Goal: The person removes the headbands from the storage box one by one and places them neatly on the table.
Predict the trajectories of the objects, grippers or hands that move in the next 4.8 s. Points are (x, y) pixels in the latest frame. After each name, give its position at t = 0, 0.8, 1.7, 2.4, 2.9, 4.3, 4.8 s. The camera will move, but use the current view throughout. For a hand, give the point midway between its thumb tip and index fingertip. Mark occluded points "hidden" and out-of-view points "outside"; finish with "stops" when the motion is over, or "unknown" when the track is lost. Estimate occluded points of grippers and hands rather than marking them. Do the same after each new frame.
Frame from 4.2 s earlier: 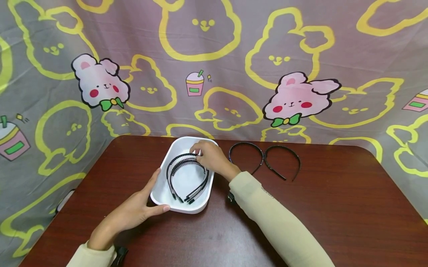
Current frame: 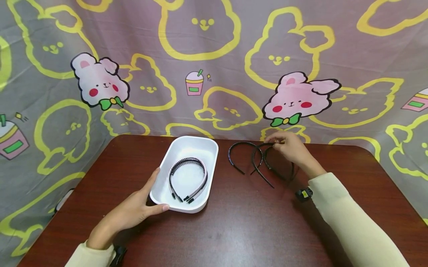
black toothed headband: (273, 162) (297, 162) (316, 163) (321, 163) stops
right hand: (270, 144) (293, 144) (313, 147) (319, 147) stops

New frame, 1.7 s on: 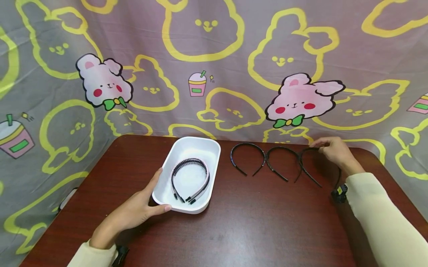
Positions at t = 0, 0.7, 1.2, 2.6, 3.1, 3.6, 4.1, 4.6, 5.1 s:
right hand: (317, 149) (322, 149) (322, 151) (322, 151) (323, 150) (325, 149) (319, 148) (311, 147) (298, 148)

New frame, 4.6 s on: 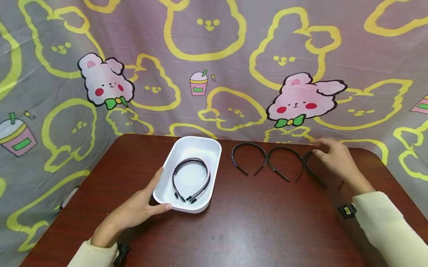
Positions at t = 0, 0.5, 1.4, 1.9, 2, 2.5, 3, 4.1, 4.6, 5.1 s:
right hand: (313, 147) (300, 148) (273, 151) (257, 153) (254, 153) (239, 153) (220, 156) (200, 155) (196, 156) (195, 154)

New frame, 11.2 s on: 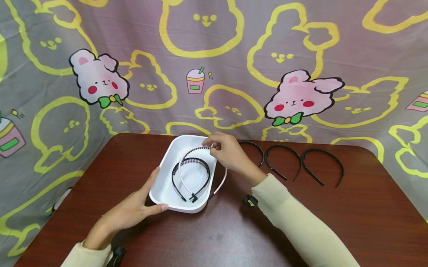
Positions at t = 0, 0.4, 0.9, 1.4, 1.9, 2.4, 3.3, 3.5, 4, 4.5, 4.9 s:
pink headband with black tips: (203, 170) (209, 172) (222, 176) (231, 180) (237, 184) (244, 192) (247, 197) stops
right hand: (207, 148) (214, 150) (225, 155) (235, 159) (242, 163) (247, 170) (251, 175) stops

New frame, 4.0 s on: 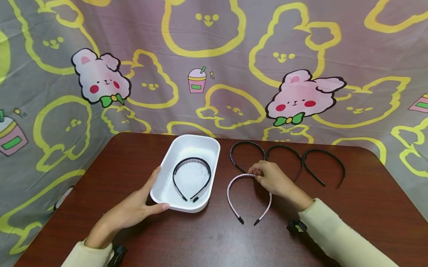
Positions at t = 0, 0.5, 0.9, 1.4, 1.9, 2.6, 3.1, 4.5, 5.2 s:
right hand: (253, 176) (254, 176) (254, 175) (255, 173) (263, 161) (252, 158) (238, 159) (212, 156) (203, 152)

